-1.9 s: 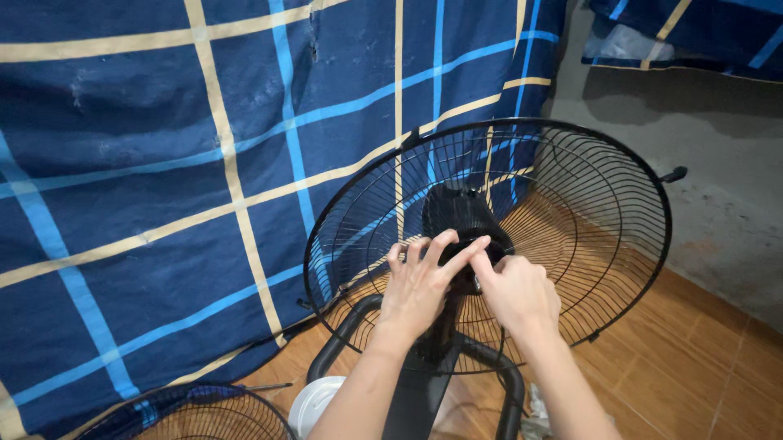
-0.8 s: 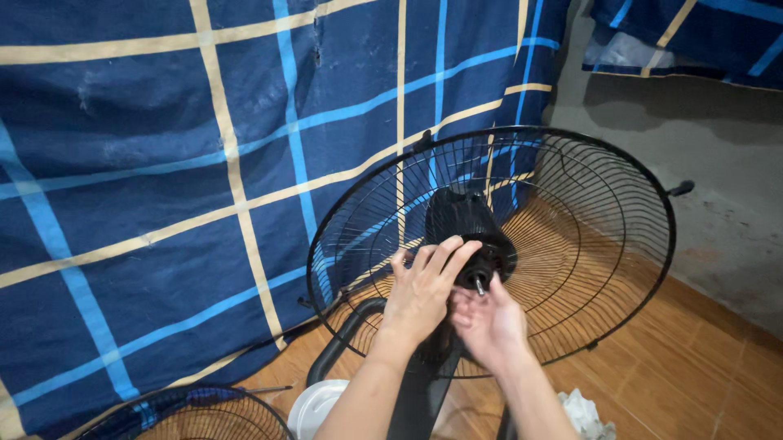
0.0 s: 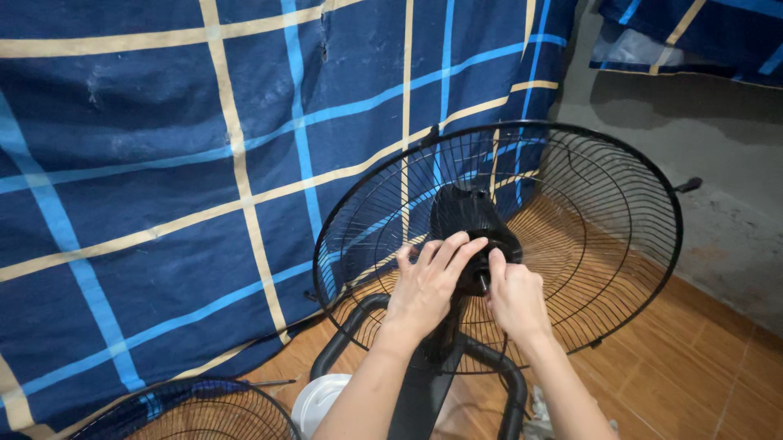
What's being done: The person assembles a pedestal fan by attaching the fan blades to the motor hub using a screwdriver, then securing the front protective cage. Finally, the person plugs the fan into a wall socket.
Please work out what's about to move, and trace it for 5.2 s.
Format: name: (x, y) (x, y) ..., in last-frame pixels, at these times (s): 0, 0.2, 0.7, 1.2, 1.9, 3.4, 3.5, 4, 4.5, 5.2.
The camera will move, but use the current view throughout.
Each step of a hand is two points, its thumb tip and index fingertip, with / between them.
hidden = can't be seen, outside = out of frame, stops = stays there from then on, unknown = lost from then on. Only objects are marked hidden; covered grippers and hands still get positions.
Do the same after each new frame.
right hand: (488, 270)/(490, 263) (505, 270)/(473, 284) (484, 265)/(505, 277) (468, 260)/(493, 291) (460, 264)/(496, 270) (501, 263)/(484, 287) (486, 255)/(493, 282) (473, 266)/(495, 280) (490, 266)/(478, 252) (484, 246)/(484, 287)

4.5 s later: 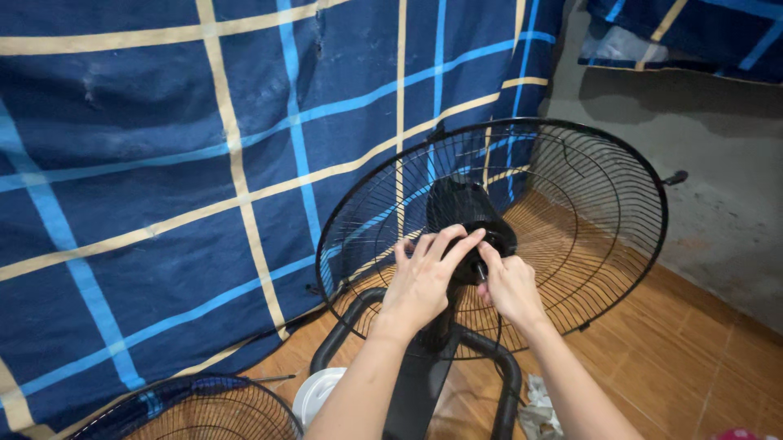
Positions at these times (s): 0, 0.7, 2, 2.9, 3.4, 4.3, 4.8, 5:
silver three-blade fan propeller: (317, 400) (317, 400) (317, 400) (317, 400) (317, 400) outside (384, 424) (402, 412)
black plastic guard lock nut: (478, 262) (493, 256) (494, 254) (493, 254) (502, 252) stops
left hand: (437, 279)/(478, 232) (437, 279)/(478, 225) (438, 279)/(482, 226) (435, 281)/(477, 226) (426, 276)/(456, 239) (422, 317)/(435, 317) (414, 326)/(425, 326) (413, 341)/(419, 332)
right hand: (488, 257)/(475, 243) (481, 237)/(482, 278) (494, 239)/(477, 276) (491, 240)/(479, 273) (505, 239)/(481, 266) outside (388, 426)/(397, 417) (414, 411)/(413, 405)

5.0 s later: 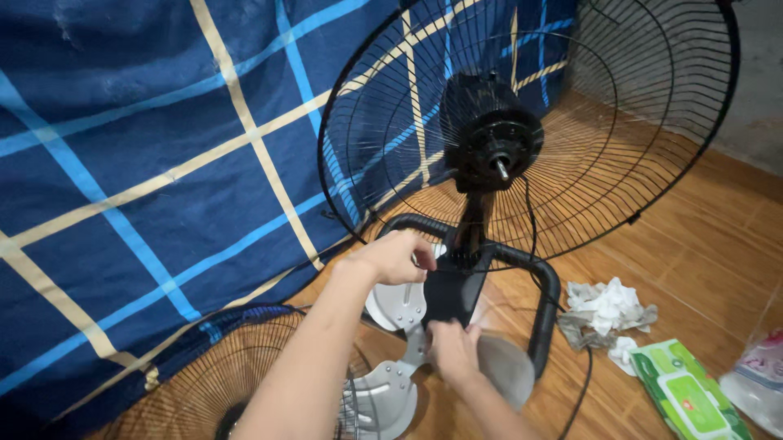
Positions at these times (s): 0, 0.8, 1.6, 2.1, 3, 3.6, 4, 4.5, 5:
silver three-blade fan propeller: (418, 347) (439, 363) (449, 323) (460, 302) (463, 308) (459, 310) (459, 305) (447, 318) (442, 298)
blue-handled screwdriver: (274, 310) (274, 310) (274, 310) (303, 272) (341, 245) (289, 270) (311, 360) (390, 371) (413, 349)
left hand: (421, 278)/(428, 269) (365, 307)/(360, 299) (322, 285)/(322, 288) (324, 296)/(324, 289) (335, 269)/(345, 256) (318, 223)/(331, 231) (409, 305)/(393, 290) (454, 316)/(435, 326) (442, 301)/(449, 299)
right hand: (432, 346)/(430, 341) (452, 361)/(448, 353) (462, 318)/(462, 306) (476, 300)/(478, 297) (476, 309)/(483, 301) (475, 309)/(480, 309) (480, 302)/(479, 297) (466, 308)/(462, 292) (439, 353)/(438, 330)

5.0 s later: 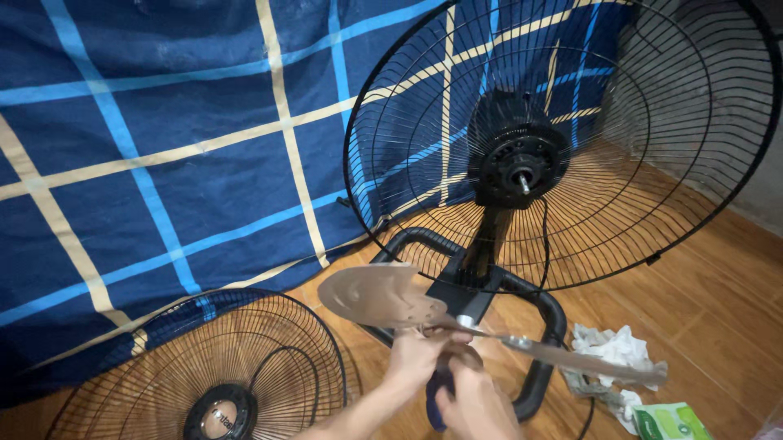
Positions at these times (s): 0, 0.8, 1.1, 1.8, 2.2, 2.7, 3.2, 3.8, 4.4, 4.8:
silver three-blade fan propeller: (455, 328) (429, 317) (425, 314) (459, 311) (450, 313) (444, 307) (480, 294) (505, 271) (497, 278) (510, 257)
blue-handled screwdriver: (438, 385) (516, 373) (508, 345) (528, 344) (519, 348) (563, 325) (628, 303) (631, 274) (642, 254) (648, 197)
left hand: (455, 331)/(462, 330) (431, 322)/(422, 318) (433, 323)/(433, 322) (451, 344)/(445, 341) (456, 326)/(435, 299) (444, 317)/(447, 305) (487, 309)/(476, 289) (520, 295)/(522, 283) (499, 285)/(505, 275) (521, 262)/(514, 244)
right hand: (444, 386)/(444, 361) (514, 389)/(515, 365) (482, 351)/(492, 324) (519, 331)/(525, 331) (512, 335)/(518, 332) (529, 338)/(547, 306) (611, 300)/(629, 307) (638, 302)/(638, 282) (649, 273)/(636, 257) (656, 216)/(631, 206)

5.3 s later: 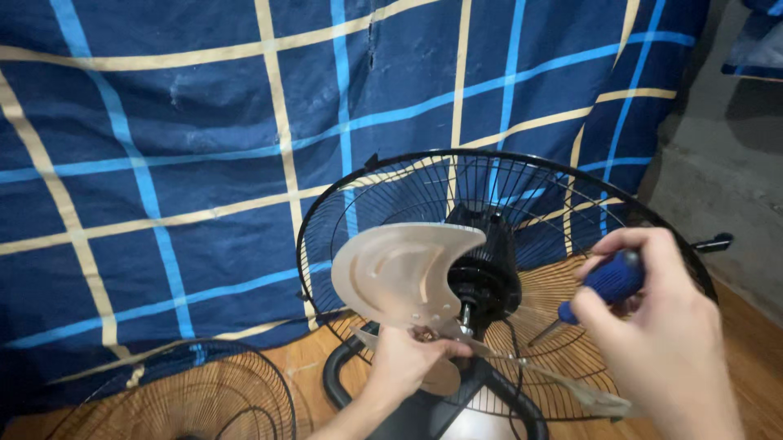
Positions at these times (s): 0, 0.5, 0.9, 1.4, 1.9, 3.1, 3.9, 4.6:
silver three-blade fan propeller: (453, 337) (451, 331) (448, 333) (445, 332) (447, 333) (446, 331) (452, 323) (454, 319)
blue-handled screwdriver: (585, 303) (619, 283) (613, 300) (607, 300) (659, 250) (665, 266) (647, 262) (629, 254)
left hand: (460, 344)/(452, 313) (457, 338)/(453, 312) (456, 347)/(453, 318) (449, 343)/(446, 317) (456, 350)/(408, 308) (449, 339)/(429, 342) (436, 323)/(431, 326) (447, 330)/(440, 331)
right hand: (584, 286)/(606, 248) (615, 245)/(753, 169) (611, 227)/(639, 222) (607, 227)/(628, 217) (619, 211)/(651, 179) (614, 227)/(621, 228) (595, 224)/(604, 188) (577, 200)/(598, 173)

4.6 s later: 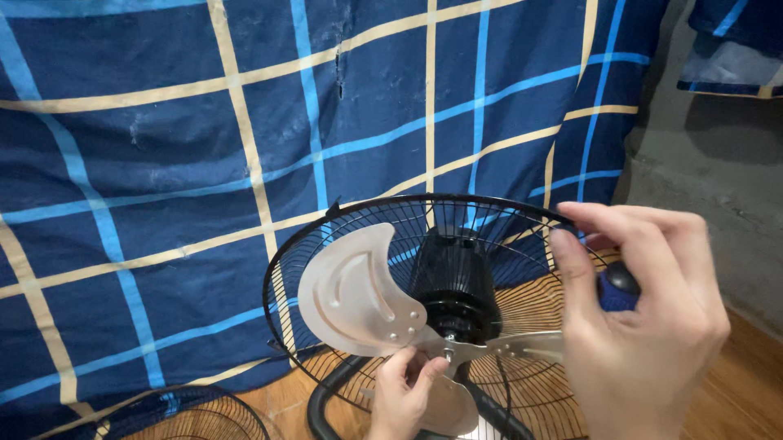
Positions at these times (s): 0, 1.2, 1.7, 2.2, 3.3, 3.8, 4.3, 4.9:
blue-handled screwdriver: (615, 291) (537, 322) (593, 371) (548, 319) (541, 317) (522, 293) stops
left hand: (440, 363)/(434, 364) (431, 349)/(427, 351) (438, 357)/(430, 361) stops
right hand: (559, 234)/(576, 208) (493, 310)/(498, 297) (578, 258)/(572, 276) (620, 233)/(599, 271) (609, 229)/(590, 264) (559, 262)/(563, 226) (569, 262)/(545, 223) (585, 249)/(539, 228)

